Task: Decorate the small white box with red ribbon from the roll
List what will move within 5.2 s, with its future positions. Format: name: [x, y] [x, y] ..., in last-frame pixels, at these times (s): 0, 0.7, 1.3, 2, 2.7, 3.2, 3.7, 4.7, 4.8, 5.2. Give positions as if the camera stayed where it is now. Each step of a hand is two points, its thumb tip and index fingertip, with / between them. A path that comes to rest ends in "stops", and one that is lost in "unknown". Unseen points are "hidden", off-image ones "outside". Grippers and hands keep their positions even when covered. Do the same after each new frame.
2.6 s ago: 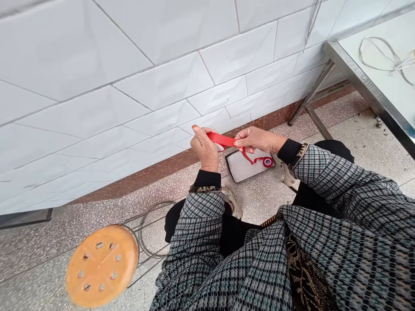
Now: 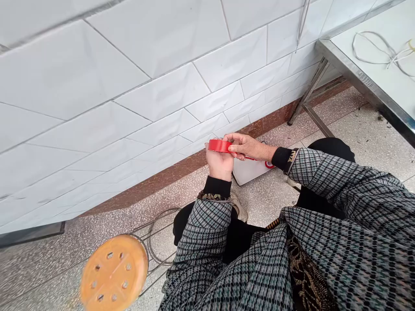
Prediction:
right hand: [225, 149]/[224, 144] [226, 144]/[228, 146] [225, 145]/[229, 147] [229, 148]/[234, 149] [225, 149]/[233, 153] [225, 150]/[232, 153] [224, 153]/[232, 154] [226, 150]/[224, 146] [225, 148]/[226, 145] [226, 143]/[230, 145]

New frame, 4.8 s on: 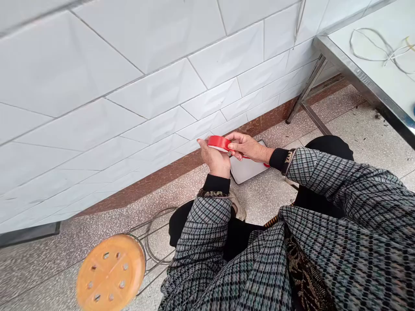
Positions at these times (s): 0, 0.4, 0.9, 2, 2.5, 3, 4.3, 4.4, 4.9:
small round white box: [219, 145] [223, 142] [216, 142] [219, 153] [218, 153] [215, 155] [223, 153] [223, 153] [214, 155]
red satin ribbon: [224, 144] [226, 139] [222, 140] [226, 135] [225, 138] [222, 139] [228, 143] [229, 143] [224, 149]
left hand: [192, 135]/[213, 139] [209, 133]/[218, 131] [189, 132]/[207, 132] [210, 134]/[219, 133] [210, 133]/[218, 133] [203, 136]/[214, 132] [219, 135]/[221, 131] [218, 136]/[221, 132] [216, 142]/[210, 131]
right hand: [223, 146]/[223, 143] [223, 141]/[228, 143] [222, 145]/[223, 144] [226, 128]/[236, 134] [227, 135]/[235, 139] [225, 138]/[230, 142] [228, 150]/[235, 151] [227, 150]/[234, 151] [227, 150]/[230, 156]

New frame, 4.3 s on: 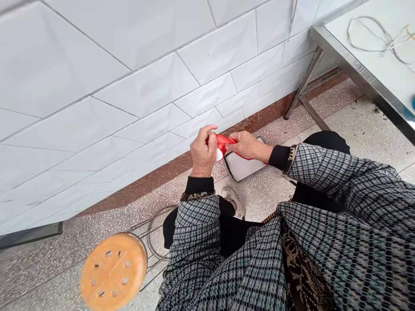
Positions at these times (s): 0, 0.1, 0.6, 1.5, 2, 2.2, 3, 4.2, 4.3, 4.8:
small round white box: [219, 151] [219, 151] [210, 153] [206, 150] [204, 148] [202, 146] [211, 145] [210, 150] [211, 152] [203, 150]
red satin ribbon: [224, 141] [225, 141] [220, 147] [214, 148] [213, 147] [212, 146] [217, 147] [218, 149] [218, 149] [214, 149]
left hand: [214, 133]/[217, 129] [214, 134]/[217, 129] [211, 140]/[205, 129] unknown
right hand: [224, 148]/[232, 148] [223, 147]/[230, 149] [223, 148]/[226, 154] [215, 152]/[219, 157] [213, 152]/[218, 158] [213, 153]/[222, 157] [214, 151]/[220, 151] [224, 154]/[232, 155] [223, 153]/[231, 153] [220, 153]/[228, 154]

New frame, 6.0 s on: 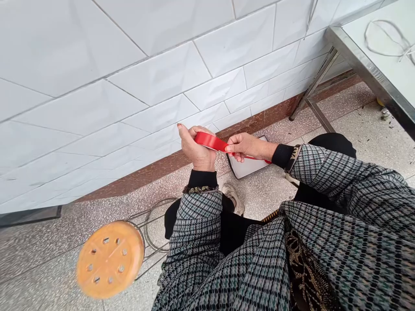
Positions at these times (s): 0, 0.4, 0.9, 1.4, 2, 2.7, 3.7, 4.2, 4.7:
small round white box: [206, 141] [213, 143] [217, 143] [220, 137] [223, 139] [214, 136] [212, 135] [215, 135] [220, 136]
red satin ribbon: [218, 143] [221, 145] [223, 144] [225, 135] [226, 136] [222, 136] [220, 137] [221, 137] [225, 137]
left hand: [168, 124]/[200, 138] [190, 127]/[207, 140] [203, 134]/[212, 140] [194, 123]/[209, 122] [211, 123]/[222, 130] [188, 122]/[210, 124] [179, 126]/[205, 125] [186, 126]/[210, 128] [201, 123]/[218, 125]
right hand: [223, 149]/[229, 151] [222, 150]/[223, 143] [222, 147]/[226, 141] [227, 140]/[228, 137] [223, 140]/[228, 140] [221, 141]/[231, 145] [221, 144]/[230, 147] [222, 142]/[226, 136] [225, 139]/[223, 135]

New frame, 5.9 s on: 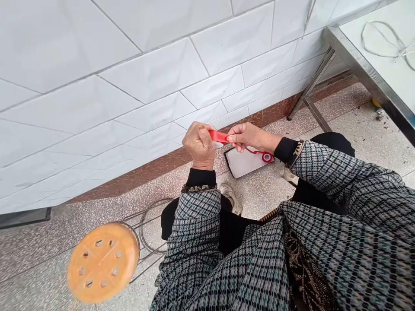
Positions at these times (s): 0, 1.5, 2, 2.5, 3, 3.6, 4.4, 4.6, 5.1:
small round white box: [215, 139] [206, 139] [211, 140] [215, 142] [223, 141] [212, 140] [206, 141] stops
left hand: [198, 121]/[212, 134] [160, 127]/[197, 136] [175, 131]/[204, 137] [189, 131]/[209, 139] [201, 130]/[222, 136] [190, 124]/[213, 135] [167, 129]/[202, 136] [173, 126]/[202, 138] [176, 126]/[201, 137]
right hand: [224, 139]/[228, 141] [217, 144]/[225, 145] [217, 146]/[218, 139] [217, 147]/[221, 146] [225, 145]/[230, 147] [223, 146]/[231, 148] [220, 147]/[226, 148] [219, 146]/[226, 147] [219, 145]/[226, 143]

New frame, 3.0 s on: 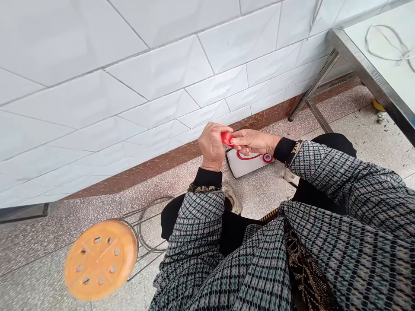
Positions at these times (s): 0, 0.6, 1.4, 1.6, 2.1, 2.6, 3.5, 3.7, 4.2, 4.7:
small round white box: [226, 139] [216, 138] [209, 138] [212, 138] [212, 138] [216, 139] [226, 140] [223, 141] [214, 139] [211, 139]
red satin ribbon: [229, 139] [224, 140] [220, 140] [221, 140] [221, 140] [223, 141] [229, 140] [226, 141] [223, 140] [221, 140]
left hand: [205, 126]/[226, 133] [194, 121]/[216, 133] [171, 124]/[205, 133] [177, 122]/[206, 135] [180, 123]/[204, 134] [195, 121]/[210, 136] [206, 125]/[226, 135] [209, 127]/[223, 138] [191, 122]/[213, 135] [180, 119]/[209, 133]
right hand: [229, 142]/[233, 145] [226, 144]/[234, 146] [223, 144]/[229, 146] [221, 144]/[229, 144] [222, 143]/[229, 141] [223, 145]/[222, 140] [229, 146]/[228, 145] [224, 145]/[231, 147] [226, 142]/[233, 145] [223, 143]/[230, 145]

